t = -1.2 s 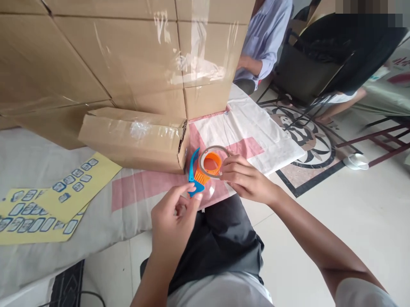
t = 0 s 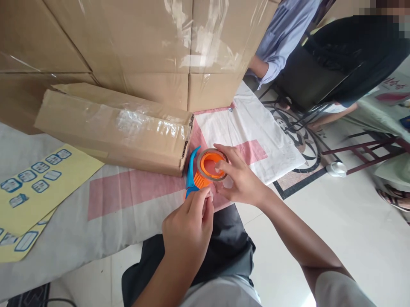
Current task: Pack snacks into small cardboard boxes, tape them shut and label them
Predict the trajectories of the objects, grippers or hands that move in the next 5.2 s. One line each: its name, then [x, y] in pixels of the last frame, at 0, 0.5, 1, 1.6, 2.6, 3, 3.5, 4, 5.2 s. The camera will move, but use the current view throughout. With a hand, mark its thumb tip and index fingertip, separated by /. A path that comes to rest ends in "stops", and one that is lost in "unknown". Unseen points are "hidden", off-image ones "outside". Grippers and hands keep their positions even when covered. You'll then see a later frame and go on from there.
orange and blue tape dispenser: [202, 173] [204, 173] [211, 169] [215, 192] [211, 194] [210, 194] [209, 193] hidden [211, 194]
clear tape roll: [213, 165] [215, 165] [218, 165] [219, 174] [215, 181] [216, 180] [214, 181] hidden [219, 181]
left hand: [205, 198]/[208, 191] [205, 195]/[208, 191] [214, 177]/[214, 168] [223, 185]/[219, 155] [205, 185]/[211, 174] [209, 188]/[211, 172] [210, 191]/[211, 172] unknown
right hand: [218, 182]/[213, 173] [217, 183]/[217, 156] [229, 170]/[224, 156] [226, 165]/[217, 160] [236, 203]/[228, 201] [248, 220]/[240, 221] [240, 243]/[230, 233] [220, 258]/[214, 239] [244, 219]/[241, 214]

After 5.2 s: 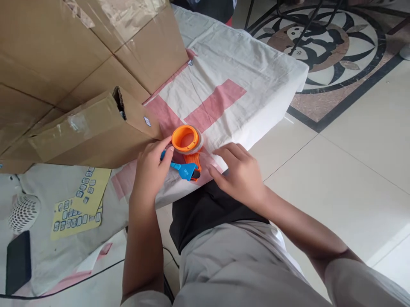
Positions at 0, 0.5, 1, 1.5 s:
clear tape roll: [188, 141] [186, 142] [181, 142] [178, 140]
left hand: [171, 147]/[175, 137] [168, 148]/[174, 139] [181, 153]/[179, 129] [187, 150]/[173, 131]
right hand: [212, 163]/[214, 160] [210, 161]/[207, 162] [196, 132]/[201, 141] [187, 180]/[184, 153]

